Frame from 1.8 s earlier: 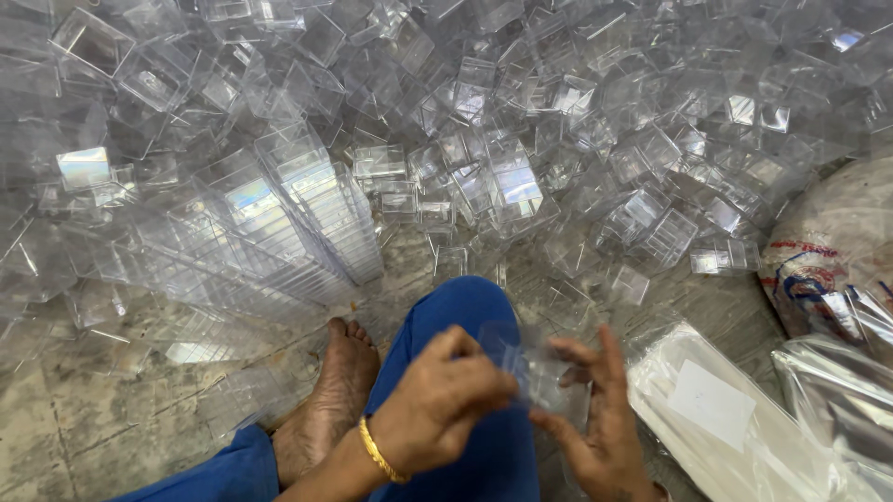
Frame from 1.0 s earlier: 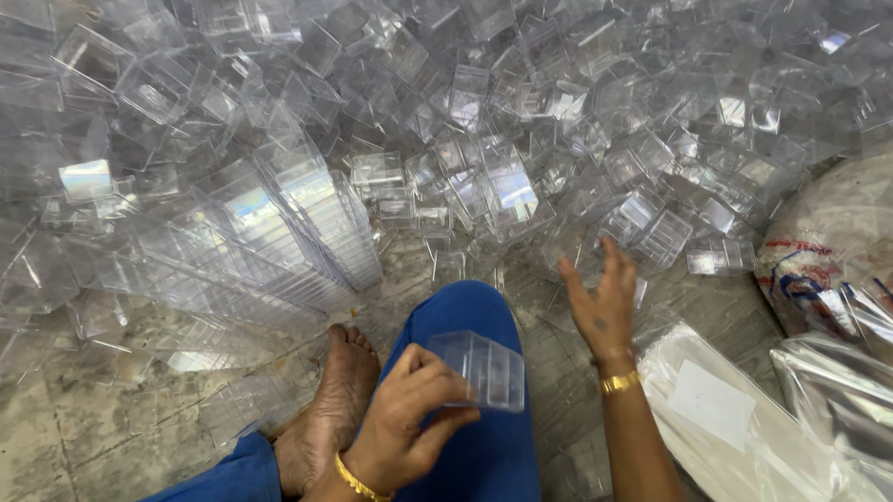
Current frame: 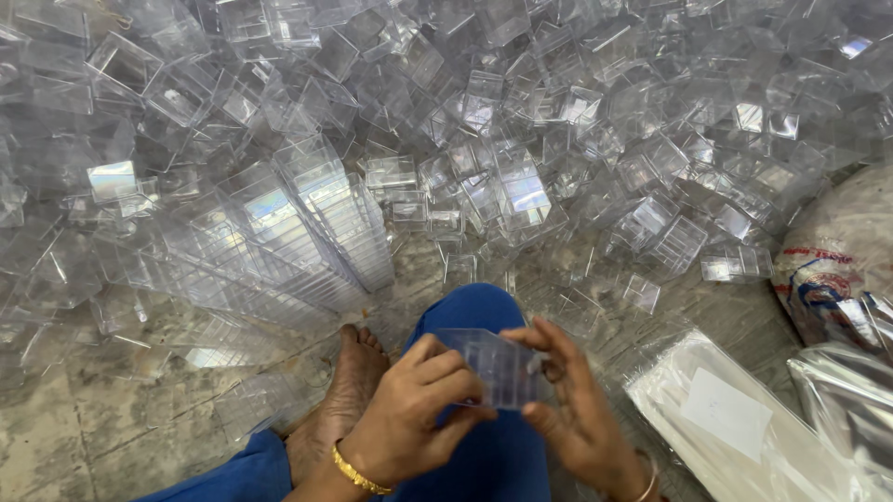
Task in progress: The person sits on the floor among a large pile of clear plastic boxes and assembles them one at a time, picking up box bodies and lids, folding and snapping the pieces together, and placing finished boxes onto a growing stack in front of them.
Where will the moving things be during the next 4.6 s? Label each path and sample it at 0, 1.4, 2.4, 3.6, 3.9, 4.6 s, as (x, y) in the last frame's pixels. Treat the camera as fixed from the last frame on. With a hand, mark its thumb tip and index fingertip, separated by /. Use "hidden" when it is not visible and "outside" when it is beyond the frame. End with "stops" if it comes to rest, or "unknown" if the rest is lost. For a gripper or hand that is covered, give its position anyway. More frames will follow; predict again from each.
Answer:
stack of nested clear plastic boxes: (483, 368) (492, 372) (446, 365) (478, 398) (555, 368) (504, 370)
short stack of clear plastic boxes: (260, 404) (260, 404) (260, 404) (260, 404) (260, 404) (296, 377)
left hand: (489, 418)/(478, 399) (468, 419)/(458, 400) (423, 405)/(413, 396) (457, 468)/(431, 414) (294, 385)/(210, 374) (315, 397)/(248, 352)
right hand: (523, 410)/(542, 318) (530, 425)/(559, 349) (581, 469)/(572, 436) (507, 446)/(527, 360) (512, 412)/(538, 338) (505, 410)/(526, 346)

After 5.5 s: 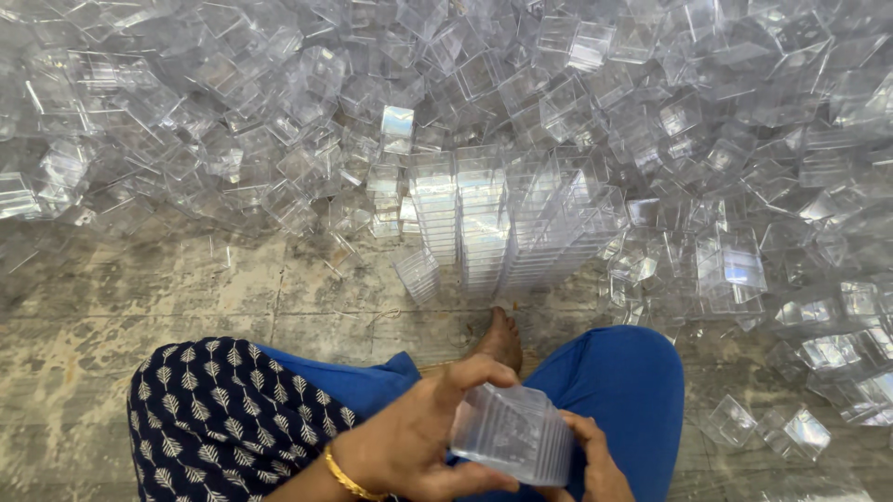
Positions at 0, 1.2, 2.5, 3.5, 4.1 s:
stack of nested clear plastic boxes: (512, 432) (537, 397) (607, 381) (558, 397) (521, 421)
left hand: (506, 488)/(504, 369) (432, 378)/(418, 265) (251, 373)/(245, 339) (370, 253)/(372, 249) (469, 449)/(473, 427)
right hand: (535, 477)/(568, 411) (526, 440)/(583, 357) (589, 375)/(633, 329) (538, 419)/(604, 362) (505, 452)/(572, 375)

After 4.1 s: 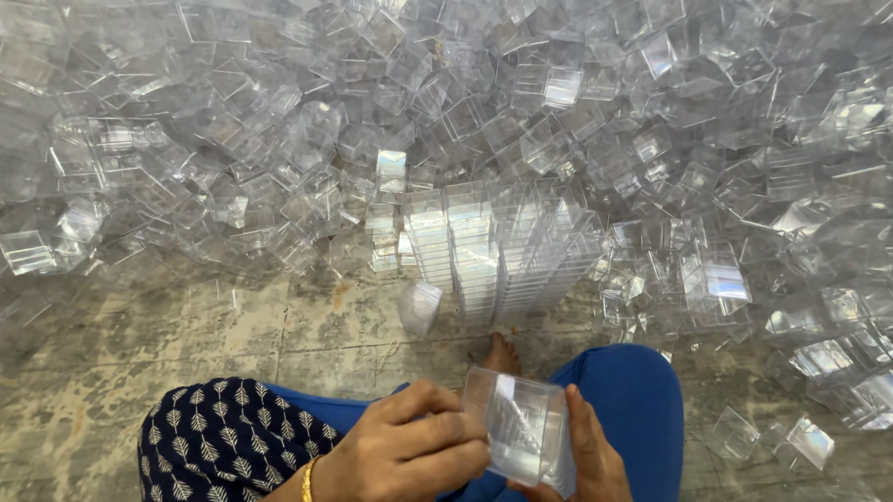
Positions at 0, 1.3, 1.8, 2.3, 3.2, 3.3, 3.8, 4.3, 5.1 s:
stack of nested clear plastic boxes: (519, 430) (462, 339) (470, 351) (444, 329) (432, 265) (432, 265) (432, 265) (432, 265) hidden
short stack of clear plastic lids: (420, 307) (420, 307) (420, 307) (420, 307) (420, 307) (402, 281) (351, 333) (374, 344) (374, 344)
stack of nested clear plastic boxes: hidden hidden hidden hidden hidden hidden hidden (698, 278) (631, 414)
left hand: (475, 469)/(478, 447) (448, 368)/(448, 339) (421, 366)/(391, 336) (440, 363)/(447, 355) (400, 290)/(385, 255) (412, 298)/(394, 262) (346, 357)/(330, 351) (366, 351)/(355, 326) (631, 420)/(620, 355)
right hand: (514, 478)/(574, 393) (468, 356)/(462, 315) (524, 385)/(564, 343) (449, 364)/(474, 329) (440, 365)/(457, 344) (448, 385)/(453, 367) (700, 411)/(706, 398) (661, 292)/(695, 257) (615, 451)/(684, 426)

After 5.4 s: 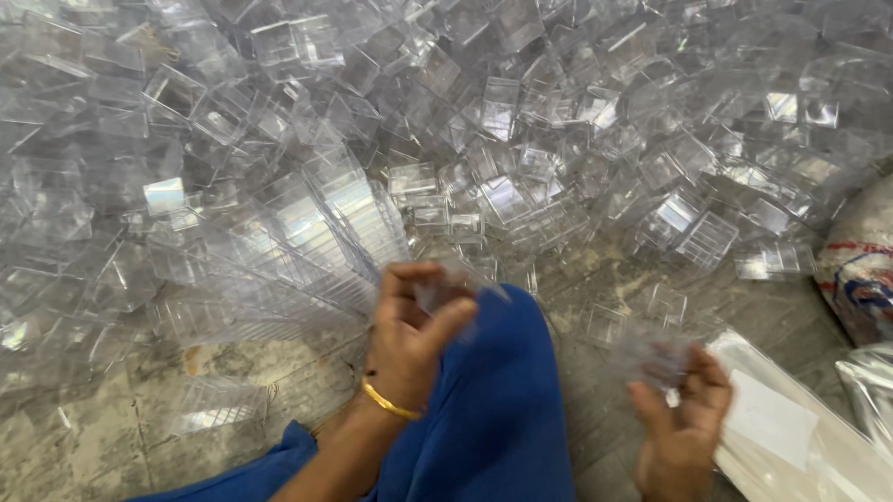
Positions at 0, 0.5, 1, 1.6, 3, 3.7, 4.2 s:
stack of nested clear plastic boxes: (449, 296) (518, 357) (594, 424) (499, 416) (446, 388) (431, 389) (433, 393)
clear plastic box piece: (653, 358) outside (632, 442) (700, 423) (646, 416) (601, 425) (605, 436)
left hand: (468, 306)/(440, 271) (606, 457)/(616, 412) (580, 485)/(565, 358) (484, 458)/(464, 360) (435, 425)/(398, 352) (419, 423)/(383, 353) (418, 424)/(383, 356)
right hand: (636, 382)/(700, 341) outside (600, 474)/(660, 438) (691, 464)/(718, 396) (618, 438)/(670, 405) (587, 441)/(629, 416) (600, 461)/(626, 432)

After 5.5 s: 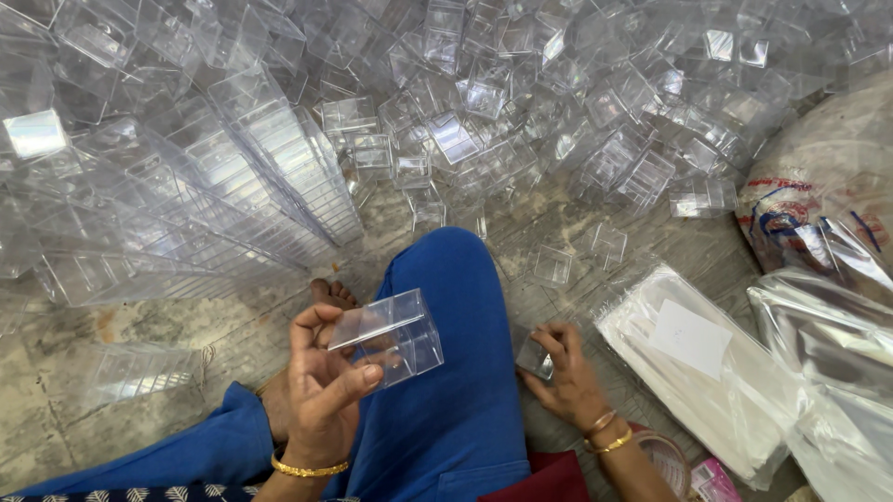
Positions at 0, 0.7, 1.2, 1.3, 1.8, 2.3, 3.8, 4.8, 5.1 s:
stack of nested clear plastic boxes: (385, 342) (467, 441) (469, 418) (474, 416) (484, 394) (503, 384) (480, 338) (395, 335) (409, 323)
small clear plastic box: (608, 244) (608, 244) (608, 244) (608, 244) (608, 244) (608, 244) (593, 333) hidden hidden
small clear plastic box: (554, 265) (554, 265) (554, 265) (554, 265) (554, 265) (554, 265) (554, 265) (554, 265) (534, 284)
clear plastic box piece: (537, 356) (561, 342) (552, 355) (540, 358) (529, 371) hidden hidden hidden hidden
left hand: (373, 370)/(337, 309) (464, 472)/(493, 419) (482, 425)/(494, 379) (478, 439)/(489, 394) (471, 423)/(488, 386) (482, 439)/(500, 378) (498, 378)/(463, 296) (402, 373)/(370, 328) (420, 370)/(379, 320)
right hand: (524, 375)/(536, 331) (591, 346)/(578, 317) (544, 361)/(554, 341) (543, 364)/(566, 327) (522, 376)/(545, 335) (506, 408)/(525, 346) (597, 372)/(616, 341) (543, 284)/(558, 226) (533, 308)/(557, 238)

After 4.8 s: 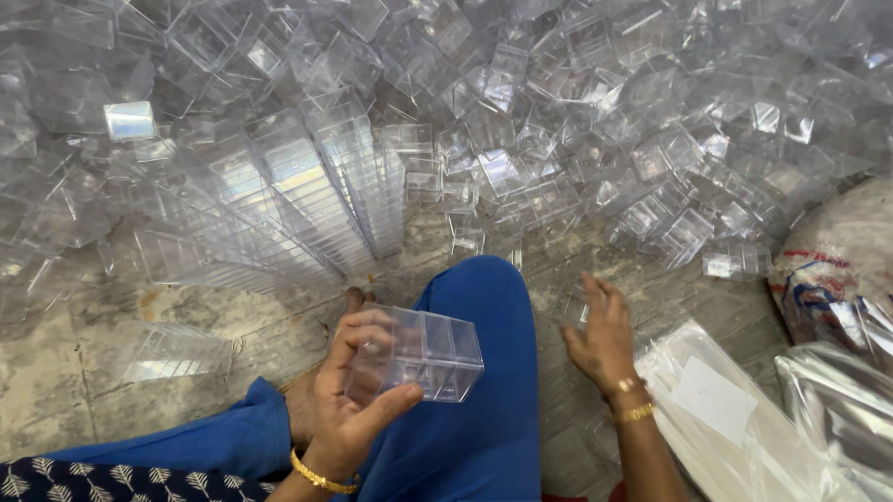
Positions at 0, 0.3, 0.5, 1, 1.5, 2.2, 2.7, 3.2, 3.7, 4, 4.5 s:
short stack of clear plastic lids: (177, 354) (177, 354) (177, 354) (177, 354) (177, 354) (177, 354) (177, 354) (177, 354) (221, 333) (240, 323) (255, 399)
stack of nested clear plastic boxes: (419, 356) (436, 346) (488, 377) (389, 351) (366, 359) (417, 331) (447, 351) (438, 373) (512, 333) (475, 335) (384, 378)
small clear plastic box: (579, 310) (563, 327) (535, 386) hidden hidden hidden hidden hidden hidden hidden hidden
clear plastic box piece: hidden hidden hidden hidden (621, 225) (591, 308) (508, 370) hidden hidden hidden hidden
left hand: (421, 395)/(395, 345) (440, 395)/(408, 340) (479, 432)/(464, 364) (373, 379)/(345, 310) (354, 386)/(317, 326) (405, 367)/(352, 299) (419, 403)/(374, 304) (398, 429)/(350, 322) (257, 334)/(191, 324) (275, 332)/(207, 315) (311, 448)/(259, 325)
right hand: (562, 325)/(584, 270) (552, 348)/(584, 282) (523, 438)/(555, 336) (527, 280)/(525, 240) (594, 243)/(603, 217) (597, 348)/(635, 284) (512, 411)/(529, 312) (471, 415)/(484, 320) (494, 387)/(513, 311) (473, 380)/(480, 309) (431, 402)/(423, 334)

